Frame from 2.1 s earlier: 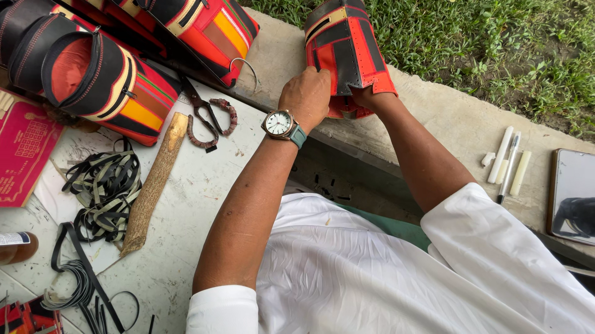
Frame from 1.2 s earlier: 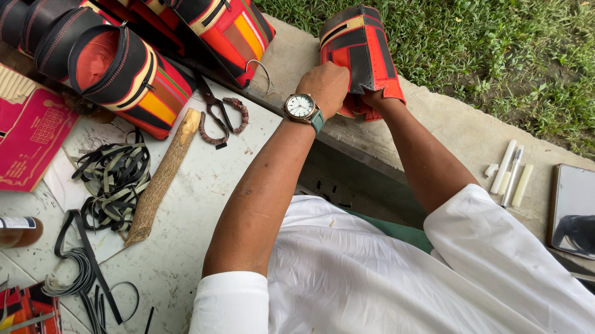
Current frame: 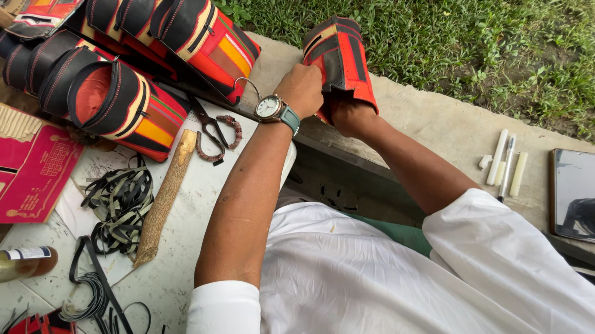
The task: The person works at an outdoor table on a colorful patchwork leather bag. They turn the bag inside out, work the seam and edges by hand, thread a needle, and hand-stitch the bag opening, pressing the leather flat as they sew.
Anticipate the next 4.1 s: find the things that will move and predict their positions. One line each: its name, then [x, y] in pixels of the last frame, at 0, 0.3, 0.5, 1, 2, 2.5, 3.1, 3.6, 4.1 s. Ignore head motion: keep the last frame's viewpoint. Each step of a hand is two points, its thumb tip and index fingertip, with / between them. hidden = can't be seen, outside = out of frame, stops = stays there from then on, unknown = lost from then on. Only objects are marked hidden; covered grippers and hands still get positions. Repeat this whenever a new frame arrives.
red patchwork leather bag with open bottom: [340, 65] [340, 63] [340, 65] [338, 65] [343, 81] [347, 78] [344, 74] [346, 83] [346, 76]
left hand: [311, 90]/[311, 86] [311, 86]/[313, 83] [311, 88]/[312, 85] [310, 87]/[312, 84] [319, 125]/[302, 86] stops
right hand: [337, 114]/[337, 106] [329, 104]/[325, 93] [322, 105]/[322, 94] [334, 115]/[324, 102] [341, 96]/[334, 87] [350, 103]/[344, 94] [346, 128]/[349, 108] [339, 114]/[337, 90] [339, 121]/[338, 102]

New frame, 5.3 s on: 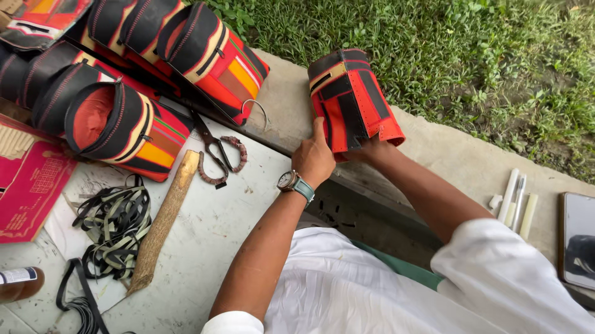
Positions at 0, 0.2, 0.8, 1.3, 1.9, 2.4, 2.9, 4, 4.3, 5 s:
red patchwork leather bag with open bottom: [351, 102] [353, 100] [335, 93] [339, 93] [336, 98] [336, 98] [383, 93] [360, 95] [357, 93] [356, 89]
left hand: [326, 151]/[319, 116] [328, 149]/[319, 115] [348, 118]/[340, 110] [340, 122]/[322, 106] [277, 157]/[278, 154] [312, 166]/[288, 146] [363, 122]/[358, 121] [320, 139]/[320, 131] [326, 146]/[321, 144] [322, 144]/[320, 141]
right hand: [339, 131]/[338, 110] [351, 170]/[355, 147] [329, 194]/[320, 171] [342, 178]/[335, 157] [334, 189]/[330, 160] [351, 188]/[347, 189] [356, 195]/[354, 189] [357, 123]/[360, 104] [350, 132]/[361, 106] [354, 120]/[342, 125]

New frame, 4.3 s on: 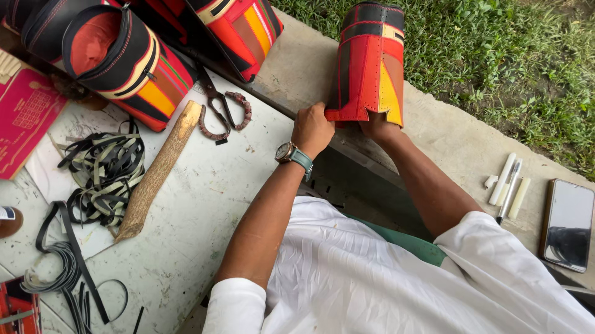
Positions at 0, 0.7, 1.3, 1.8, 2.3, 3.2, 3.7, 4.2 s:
left hand: [330, 117]/[325, 114] [327, 114]/[324, 111] [323, 115]/[324, 112] [323, 116]/[323, 113] [322, 116]/[323, 112] [322, 114]/[322, 109] [349, 144]/[350, 122] [361, 114]/[366, 88]
right hand: [355, 106]/[369, 81] [359, 95]/[348, 99] [358, 104]/[356, 95] [356, 100]/[354, 86] [355, 100]/[353, 91] [359, 97]/[356, 83] [351, 103]/[343, 87] [347, 92]/[356, 72]

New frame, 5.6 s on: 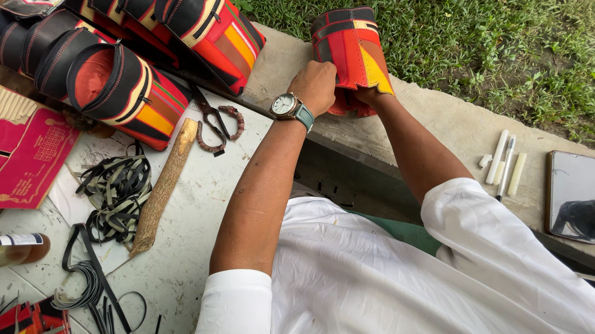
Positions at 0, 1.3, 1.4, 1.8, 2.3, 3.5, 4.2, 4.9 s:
red patchwork leather bag with open bottom: [351, 58] [324, 60] [323, 60] [323, 61] [321, 59] [320, 63] [320, 63] [322, 71]
left hand: [324, 84]/[326, 82] [303, 90]/[308, 85] [302, 89]/[308, 85] [302, 89]/[306, 85] [294, 82]/[298, 77] [290, 81]/[298, 79] [295, 71]/[301, 71] [311, 118]/[290, 92]
right hand: [339, 75]/[341, 41] [315, 47]/[315, 29] [311, 51]/[313, 30] [306, 62]/[313, 36] [311, 101]/[311, 86] [308, 99]/[302, 96] [306, 67]/[304, 65] [300, 74]/[295, 64]

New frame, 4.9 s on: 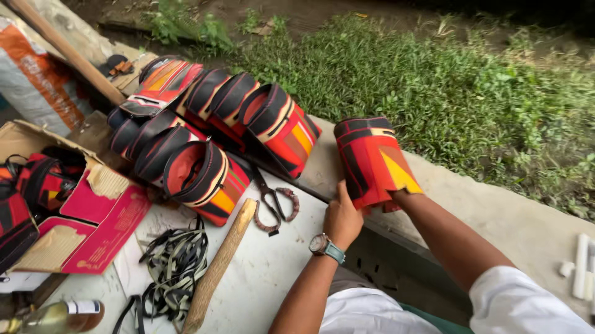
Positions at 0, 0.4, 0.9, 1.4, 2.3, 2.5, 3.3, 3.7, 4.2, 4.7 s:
red patchwork leather bag with open bottom: [374, 162] [376, 165] [376, 160] [376, 160] [380, 161] [379, 161] [370, 166] [285, 238] [268, 262] [290, 231]
left hand: [363, 204]/[343, 179] [362, 215]/[342, 185] [362, 211]/[349, 193] [359, 207]/[350, 192] [360, 211]/[347, 184] [356, 209]/[345, 184] [349, 188]/[342, 168] [256, 238]/[245, 203] [325, 283]/[276, 250] outside
right hand: [353, 164]/[348, 155] [353, 169]/[347, 160] [369, 188]/[362, 178] [391, 232]/[382, 207] [365, 174]/[365, 159] [365, 174]/[364, 159] [376, 240]/[366, 210] [337, 259]/[324, 183] [318, 221]/[293, 203] [323, 203]/[311, 178]

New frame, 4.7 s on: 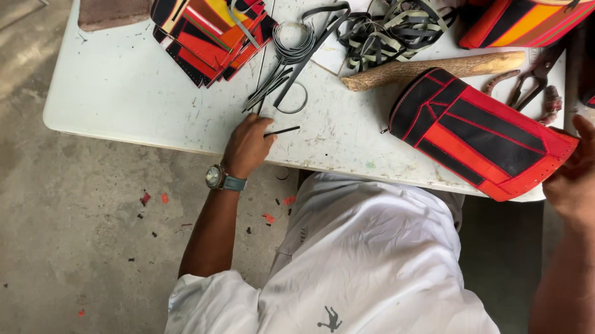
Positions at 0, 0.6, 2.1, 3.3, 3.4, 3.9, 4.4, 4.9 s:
red patchwork leather bag with open bottom: [479, 133] [475, 135] [470, 81] [570, 159] [568, 162] [560, 156] stops
short thin black leather strip: [279, 132] [477, 176] outside [576, 223] [575, 221] [577, 216] stops
left hand: [271, 134]/[270, 122] [446, 180]/[443, 172] [461, 28]/[496, 24] [564, 185]/outside [561, 202]/outside [553, 217]/outside stops
right hand: [535, 157]/[576, 128] [534, 213]/[533, 193] outside outside/[594, 217] outside/[593, 218] outside outside/[589, 207] outside

